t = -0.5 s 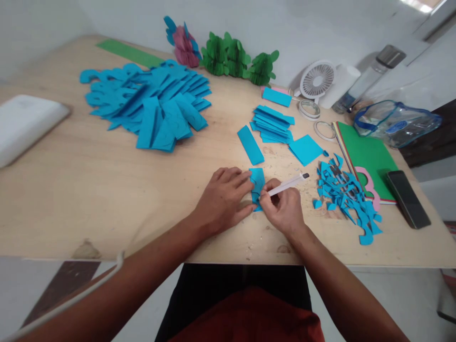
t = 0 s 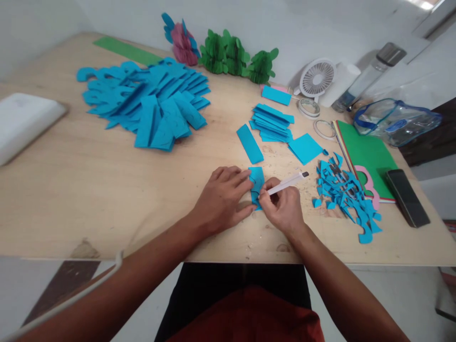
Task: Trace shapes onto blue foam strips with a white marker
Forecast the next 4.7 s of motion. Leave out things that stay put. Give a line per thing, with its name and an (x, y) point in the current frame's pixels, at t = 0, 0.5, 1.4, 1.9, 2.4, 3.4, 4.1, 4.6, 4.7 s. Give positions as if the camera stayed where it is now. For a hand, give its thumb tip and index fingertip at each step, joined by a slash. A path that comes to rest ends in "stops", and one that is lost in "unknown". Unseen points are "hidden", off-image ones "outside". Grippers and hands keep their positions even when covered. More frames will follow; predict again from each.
right hand: (262, 193)/(262, 197) (263, 193)/(262, 198) (268, 186)/(268, 191) (263, 190)/(263, 194) (260, 195)/(259, 198) stops

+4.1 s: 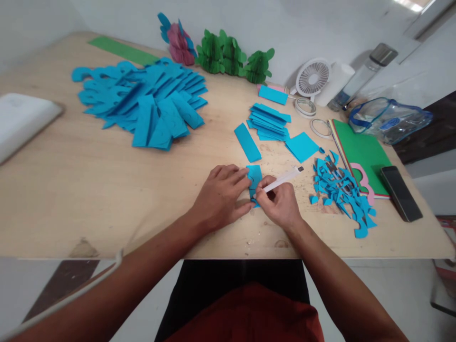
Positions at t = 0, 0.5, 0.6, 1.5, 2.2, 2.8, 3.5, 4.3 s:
white marker pen: (281, 181) (283, 180) (282, 180) (286, 178) (288, 178) (287, 180) (284, 186) (269, 194)
left hand: (250, 202)/(252, 187) (250, 202)/(252, 186) (250, 203)/(251, 186) (250, 203)/(251, 186) (250, 203)/(251, 186) (251, 202)/(251, 185) (249, 200)/(251, 187) (245, 188)/(246, 190)
right hand: (258, 192)/(258, 196) (259, 191)/(259, 195) (260, 191)/(260, 195) (264, 189)/(263, 192) (265, 186)/(264, 191) (264, 186)/(263, 189) (268, 177)/(262, 171) (262, 184)/(255, 172)

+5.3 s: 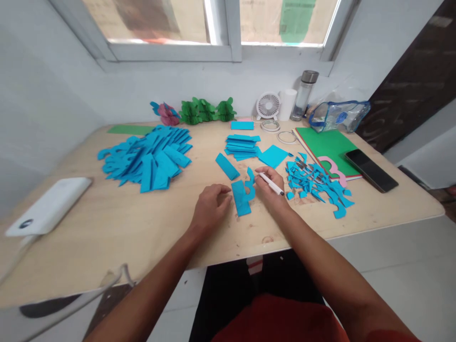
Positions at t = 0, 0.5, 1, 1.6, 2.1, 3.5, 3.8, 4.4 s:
blue rectangular strip: (241, 199) (242, 199) (241, 200) (239, 200) (226, 205) (211, 193) stops
left hand: (228, 196)/(230, 193) (244, 210)/(245, 195) (244, 211)/(247, 196) (241, 212)/(244, 197) (228, 215)/(232, 203) (215, 204)/(216, 197) (210, 201)/(211, 197) (215, 204)/(213, 194)

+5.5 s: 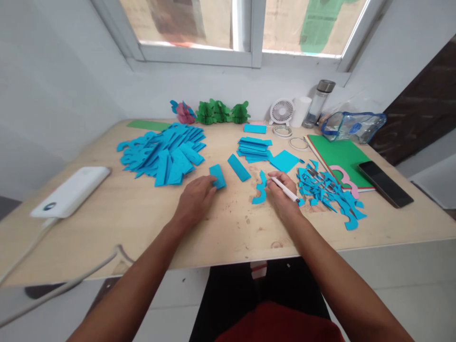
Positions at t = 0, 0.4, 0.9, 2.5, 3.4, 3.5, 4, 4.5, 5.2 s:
folded blue strip: (239, 168) (239, 168) (240, 167) hidden (239, 162) stops
left hand: (213, 189)/(217, 183) (212, 177)/(216, 172) (243, 178)/(242, 170) unknown

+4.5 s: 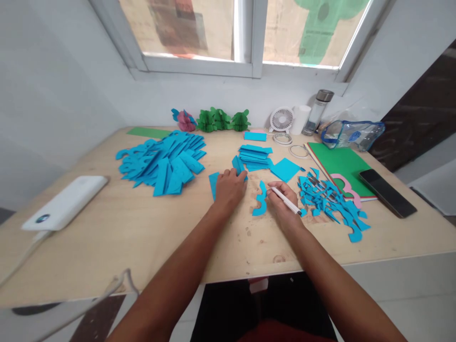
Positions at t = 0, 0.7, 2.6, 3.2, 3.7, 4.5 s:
left hand: (244, 183)/(245, 175) (237, 181)/(242, 174) (225, 168)/(229, 160) (222, 165)/(227, 159) (223, 164)/(227, 158) (228, 166)/(230, 158)

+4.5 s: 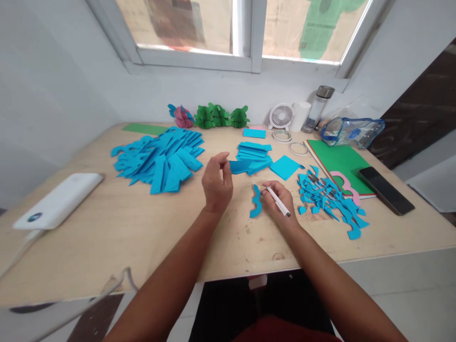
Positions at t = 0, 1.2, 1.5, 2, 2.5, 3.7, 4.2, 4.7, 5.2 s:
white marker pen: (278, 201) (297, 194) (293, 194) (293, 195) (293, 196) (292, 196) stops
folded blue strip: (239, 167) (270, 175) (264, 185) (262, 185) (261, 185) (262, 185) (263, 181) (264, 182) (258, 182)
left hand: (227, 163)/(229, 156) (273, 197)/(283, 192) (260, 183)/(258, 166) (260, 182)/(259, 166) (266, 182)/(258, 166) (268, 187)/(260, 167) (264, 185)/(260, 167) (262, 185)/(260, 169) (250, 183)/(255, 170)
right hand: (264, 193)/(263, 188) (273, 184)/(273, 187) (269, 186)/(268, 188) (268, 184)/(267, 189) (268, 184)/(267, 189) (269, 186)/(266, 189) stops

